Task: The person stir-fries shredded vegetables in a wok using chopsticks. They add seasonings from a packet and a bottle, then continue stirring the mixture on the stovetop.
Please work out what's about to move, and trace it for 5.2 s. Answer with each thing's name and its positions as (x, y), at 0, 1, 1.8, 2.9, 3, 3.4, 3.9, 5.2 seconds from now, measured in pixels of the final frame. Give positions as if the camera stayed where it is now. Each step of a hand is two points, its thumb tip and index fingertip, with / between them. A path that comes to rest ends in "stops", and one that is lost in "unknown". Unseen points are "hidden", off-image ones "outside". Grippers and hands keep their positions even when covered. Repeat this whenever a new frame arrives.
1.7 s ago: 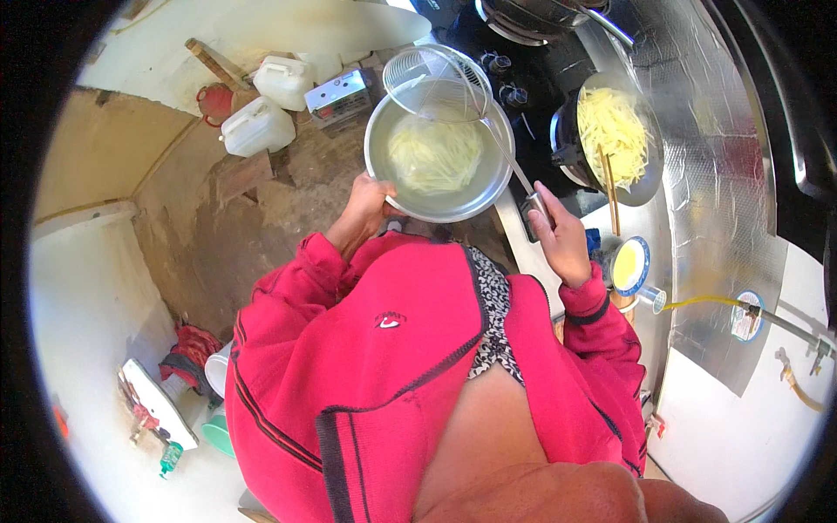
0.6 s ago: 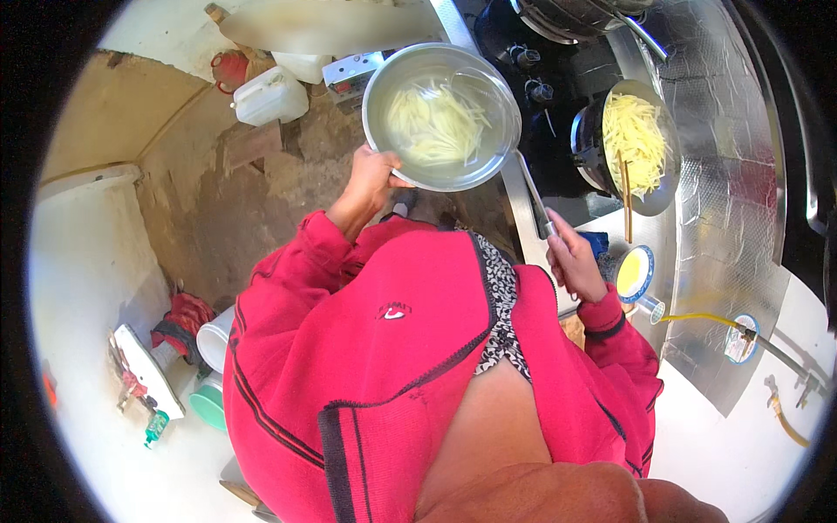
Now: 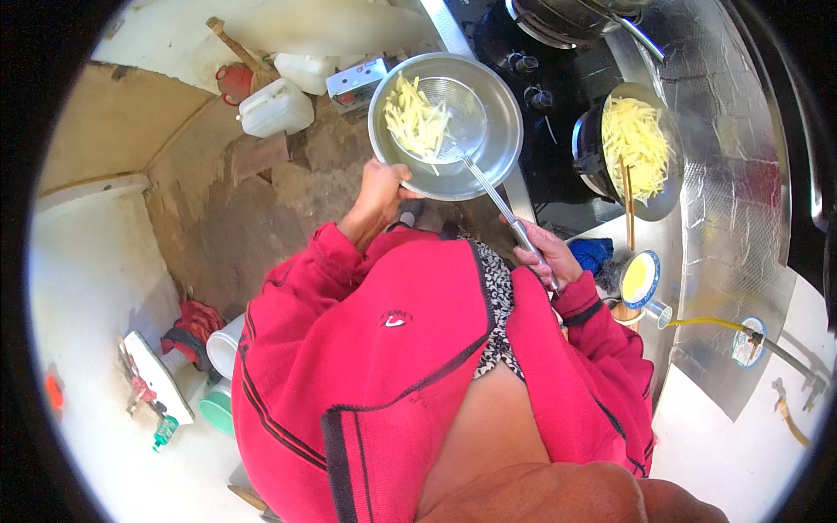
round steel basin: (445, 127) (472, 123) (482, 115) (482, 126) (483, 127) (475, 128) (472, 135) (489, 123)
long-handled wire skimmer: (442, 122) (521, 118) (676, 161) (509, 97) (515, 83) (501, 132) (476, 117) (681, 113)
shredded potato strips: (416, 118) (484, 100) (638, 145) stops
left hand: (408, 169)/(410, 154) (421, 160)/(428, 142) (423, 153)/(431, 137) (428, 161)/(434, 147) (428, 160)/(435, 145) (425, 163)/(431, 149) (421, 172)/(427, 158) (433, 156)/(440, 142)
right hand: (531, 228)/(506, 220) (571, 271)/(550, 247) (643, 269)/(664, 253) (607, 242)/(612, 206) (611, 230)/(617, 197) (603, 257)/(591, 241) (571, 250)/(543, 243) (661, 275)/(671, 253)

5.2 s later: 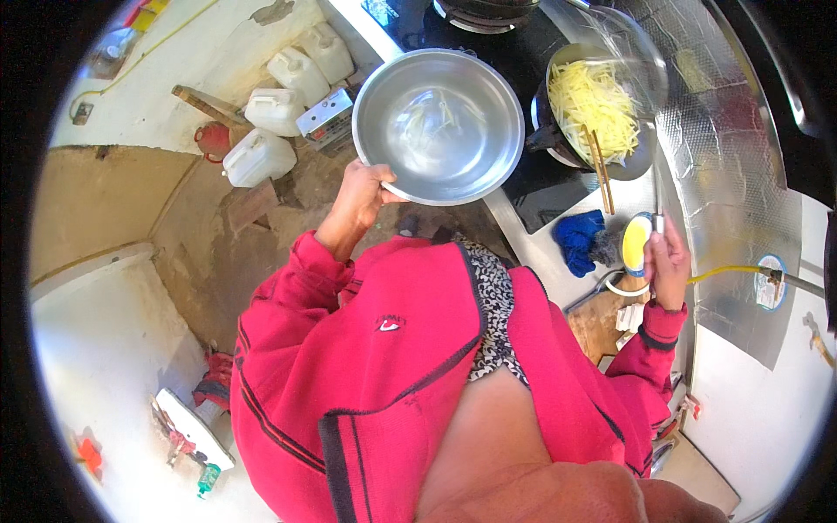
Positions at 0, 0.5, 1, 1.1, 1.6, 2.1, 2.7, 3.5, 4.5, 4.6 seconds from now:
round steel basin: (438, 127) (438, 128) (431, 133) (430, 135) (425, 132) (429, 142) (429, 135) (438, 129) (435, 140) (432, 142)
long-handled wire skimmer: (625, 63) (469, 91) (421, 126) (428, 117) (460, 113) (418, 139) (482, 72) (630, 102) (460, 101) (456, 116)
left hand: (392, 171)/(399, 157) (395, 174)/(401, 159) (389, 179)/(393, 162) (388, 179)/(392, 164) (381, 177)/(386, 159) (384, 186)/(391, 173) (385, 178)/(392, 164) (389, 172)/(396, 157) (383, 179)/(392, 162) (382, 181)/(390, 163)
right hand: (649, 234)/(656, 209) (553, 234)/(559, 201) (537, 227)/(510, 225) (547, 224)/(518, 221) (581, 226)/(570, 204) (547, 226)/(519, 228) (597, 212)/(563, 201) (632, 228)/(650, 210) (586, 219)/(581, 187) (588, 227)/(578, 201)

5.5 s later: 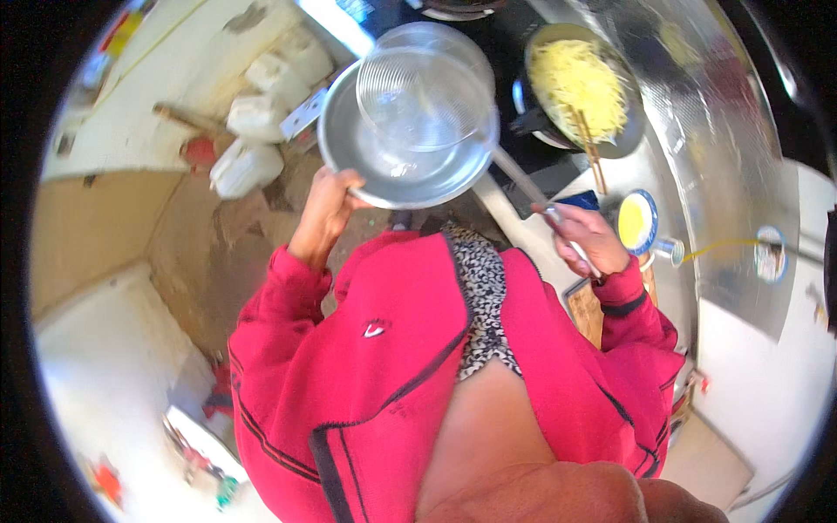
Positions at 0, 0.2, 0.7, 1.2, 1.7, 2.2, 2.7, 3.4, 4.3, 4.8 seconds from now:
round steel basin: (408, 133) (408, 129) (417, 139) (499, 221) (633, 317) (669, 352) (663, 354) (660, 346) stops
long-handled wire skimmer: (425, 89) (430, 86) (586, 67) (643, 125) (646, 323) (669, 352) (658, 348) stops
pair of wooden chopsticks: (590, 152) (590, 152) (590, 152) (590, 152) (590, 152) (590, 152) (590, 152) (590, 152) (578, 141) (579, 118)
left hand: (359, 176)/(366, 164) (350, 174)/(357, 164) (339, 170)/(349, 150) (417, 221)/(430, 200) (586, 293)/(592, 279) (659, 319)/(659, 315) (643, 325)/(649, 327) (610, 306)/(610, 301) (376, 191)/(380, 179) (385, 138)/(393, 130)
right hand: (565, 219)/(539, 211) (575, 228)/(545, 218) (609, 191)/(629, 169) (612, 318)/(621, 284) (612, 419)/(614, 399) (632, 407)/(628, 397) (620, 396)/(616, 393) (643, 398)/(646, 392) (569, 164)/(575, 150) (587, 127)/(588, 118)

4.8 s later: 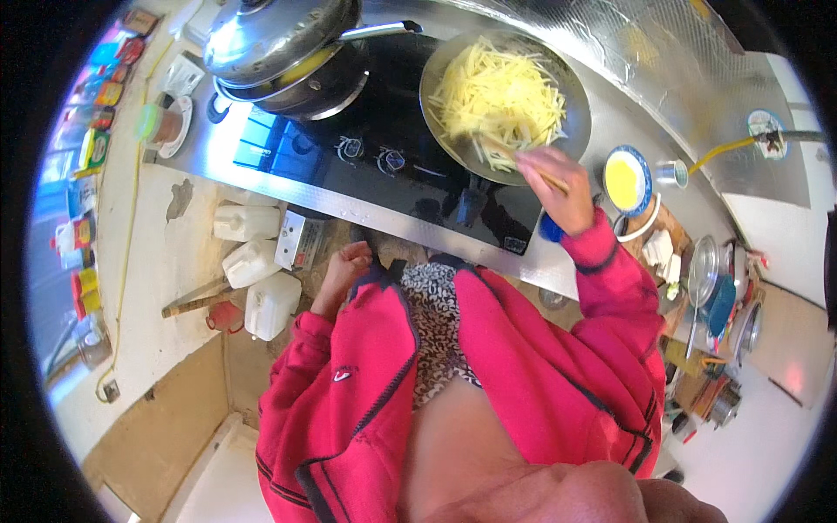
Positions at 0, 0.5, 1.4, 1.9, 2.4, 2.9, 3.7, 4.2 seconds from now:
pair of wooden chopsticks: (521, 162) (601, 139) (545, 130) (568, 111) (547, 131) (582, 137) (612, 103) (547, 133)
left hand: (366, 258)/(368, 243) (337, 240)/(342, 228) (356, 239)/(359, 226) (354, 241)/(358, 227) (355, 239)/(359, 226) (352, 245)/(353, 231) (349, 262)/(348, 248) (231, 242)/(229, 232)
right hand: (533, 168)/(529, 156) (630, 141)/(626, 140) (557, 135)/(556, 128) (592, 113)/(583, 110) (561, 139)/(557, 132) (597, 135)/(588, 129) (627, 104)/(621, 99) (605, 133)/(596, 132)

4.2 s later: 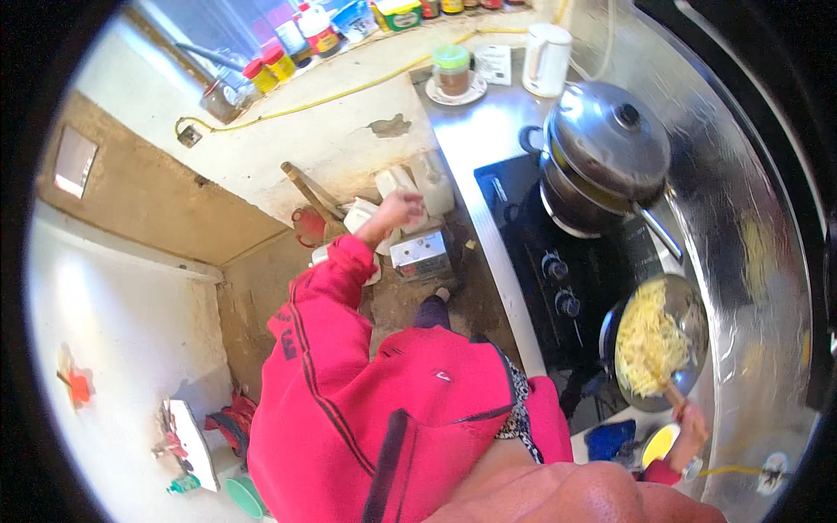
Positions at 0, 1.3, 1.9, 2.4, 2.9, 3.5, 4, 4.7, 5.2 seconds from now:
pair of wooden chopsticks: (667, 386) (612, 368) stops
blue and white salt bag: (353, 18) (363, 26) (578, 286) (650, 355) (654, 337) (649, 323) (646, 322) (640, 327) (629, 330)
left hand: (429, 207)/(431, 197) (369, 22)/(368, 28) (569, 265)/(569, 265) (617, 341)/(652, 316) (619, 344)/(643, 326) (615, 326)/(634, 314) (615, 326)/(634, 312) (607, 330)/(629, 312) (601, 332)/(623, 318)
right hand: (691, 414)/(686, 409) (599, 303)/(615, 290) (582, 326)/(604, 316) (664, 390)/(674, 387) (658, 378)/(681, 381) (649, 362)/(670, 355) (647, 371)/(664, 358) (640, 378)/(645, 375) (638, 379)/(644, 378)

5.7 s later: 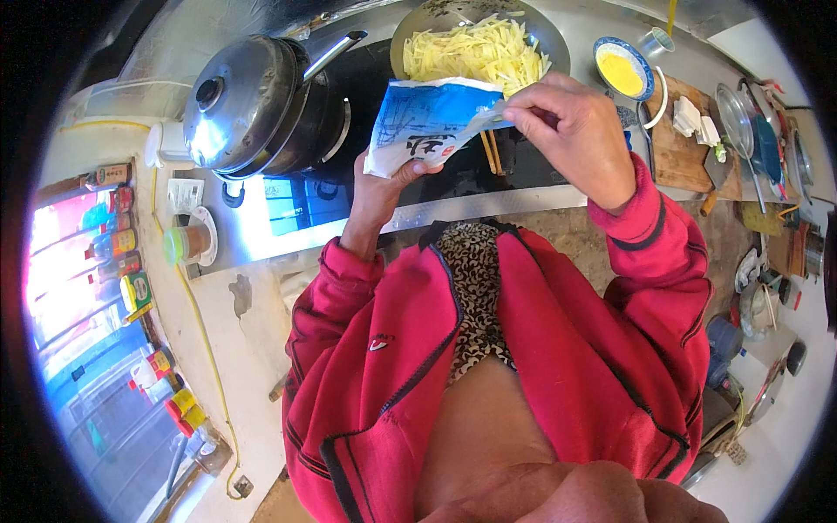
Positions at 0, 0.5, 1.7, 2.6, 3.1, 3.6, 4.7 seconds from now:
blue and white salt bag: (429, 127) (435, 143) (436, 93) (379, 116) (382, 118) (384, 120) (413, 129)
small clear plastic spoon: (489, 118) (494, 119) (504, 76) (499, 1) outside (542, 33) (482, 102)
left hand: (425, 166)/(419, 132) (439, 174)/(425, 129) (439, 132)/(423, 105) (392, 149)/(376, 129) unknown
right hand: (513, 114)/(518, 112) (493, 132)/(498, 137) (543, 62)/(543, 74) outside/(541, 4) outside (581, 21)/(584, 31) (504, 110)/(520, 106)

